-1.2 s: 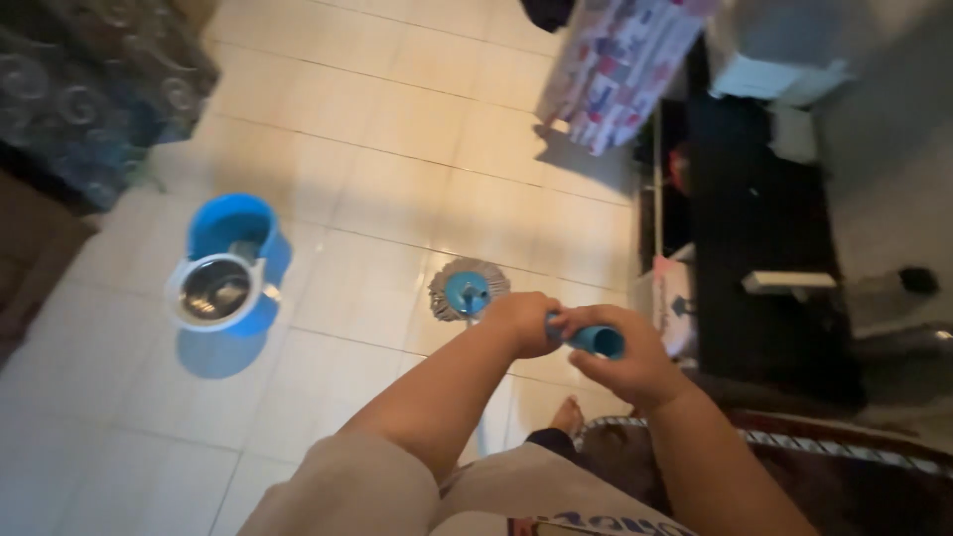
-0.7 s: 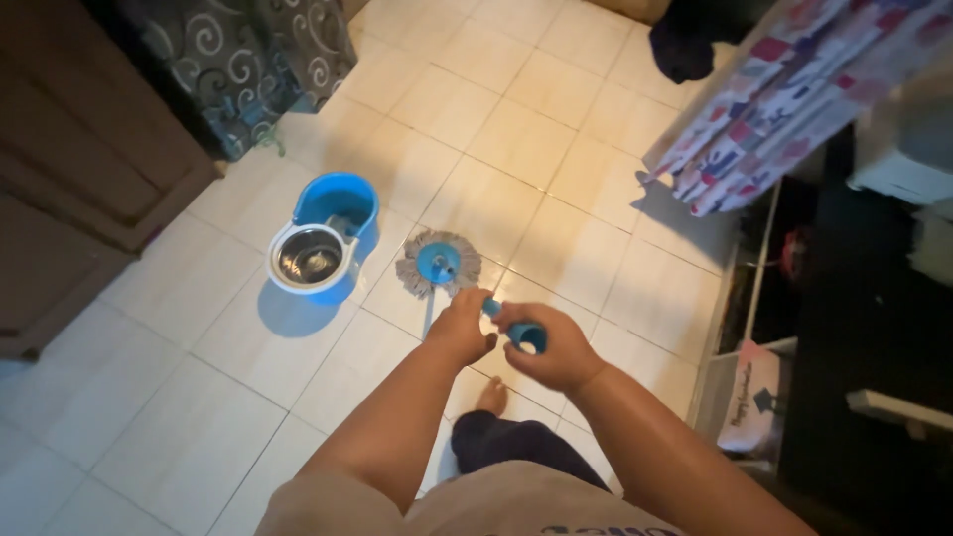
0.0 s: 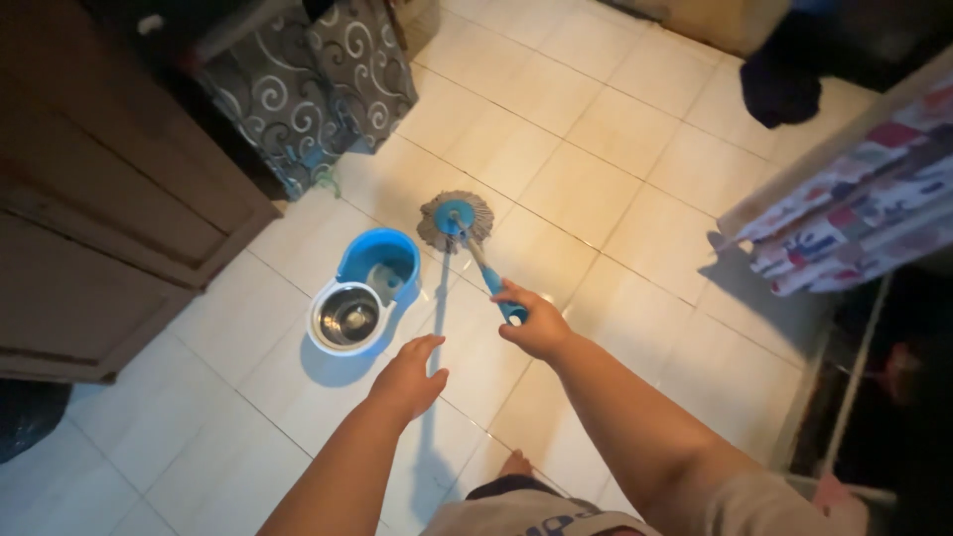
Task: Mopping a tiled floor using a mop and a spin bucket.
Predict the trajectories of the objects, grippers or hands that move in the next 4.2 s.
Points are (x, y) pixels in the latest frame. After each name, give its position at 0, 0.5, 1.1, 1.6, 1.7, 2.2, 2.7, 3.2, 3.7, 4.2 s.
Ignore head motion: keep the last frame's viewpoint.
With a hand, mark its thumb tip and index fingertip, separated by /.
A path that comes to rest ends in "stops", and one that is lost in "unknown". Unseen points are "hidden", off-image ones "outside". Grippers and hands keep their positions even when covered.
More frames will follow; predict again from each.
blue-handled spin mop: (472, 247) (452, 202) (386, 203) (397, 199) (409, 182) (420, 121) (351, 191) (301, 244) (257, 263) (227, 307)
blue spin bucket with metal wringer: (363, 293) (363, 293) (363, 293) (363, 293) (363, 293) (363, 293) (363, 293) (355, 287) (331, 306) (298, 338)
left hand: (444, 376)/(440, 340) (452, 296)/(448, 274) (380, 246)/(397, 253) (349, 273)/(354, 262) (349, 266)/(354, 255) (319, 223)/(323, 212) (309, 235)/(326, 220) (235, 313)/(267, 285) (218, 324)/(251, 294) (195, 368)/(244, 348)
right hand: (503, 333)/(493, 302) (475, 263)/(480, 256) (394, 248)/(388, 257) (422, 277)/(432, 286) (431, 265)/(442, 271) (427, 206)/(438, 207) (362, 281)/(372, 282) (306, 337)/(319, 336) (287, 356)/(302, 354) (247, 417)/(267, 408)

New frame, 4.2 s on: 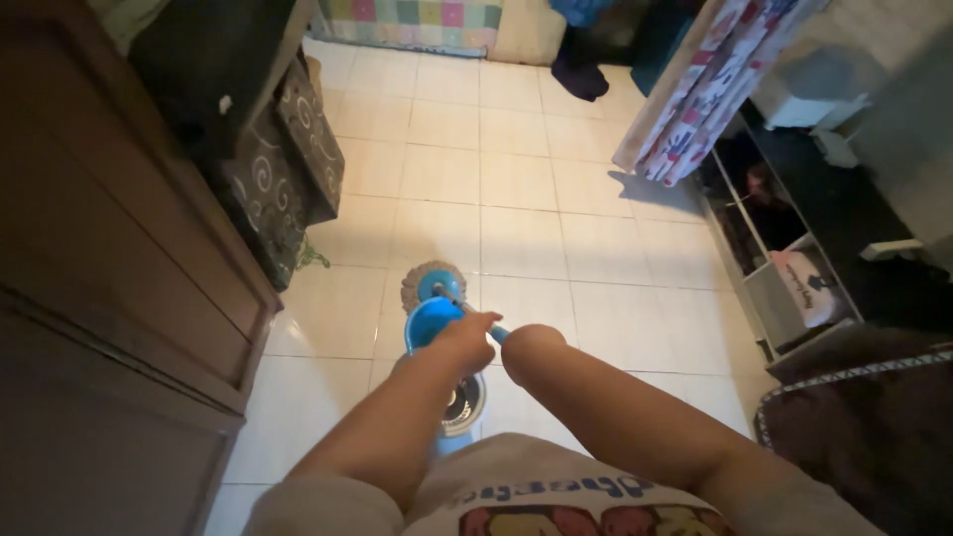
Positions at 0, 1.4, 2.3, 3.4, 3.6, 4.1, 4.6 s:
blue-handled spin mop: (460, 304) (500, 532) (458, 516) (484, 328) (438, 284) (391, 207) (444, 268)
blue spin bucket with metal wringer: (444, 362) outside (448, 528) (428, 497) stops
left hand: (486, 348)/(502, 317) outside (536, 503)/(523, 482) (543, 362)/(530, 346) (487, 327)/(479, 308) (440, 299)/(416, 281) (486, 329)/(453, 314)
right hand: (528, 374)/(528, 367) outside outside/(576, 503) (600, 366)/(572, 355) (528, 324)/(509, 308) (456, 250)/(444, 238) (533, 289)/(506, 279)

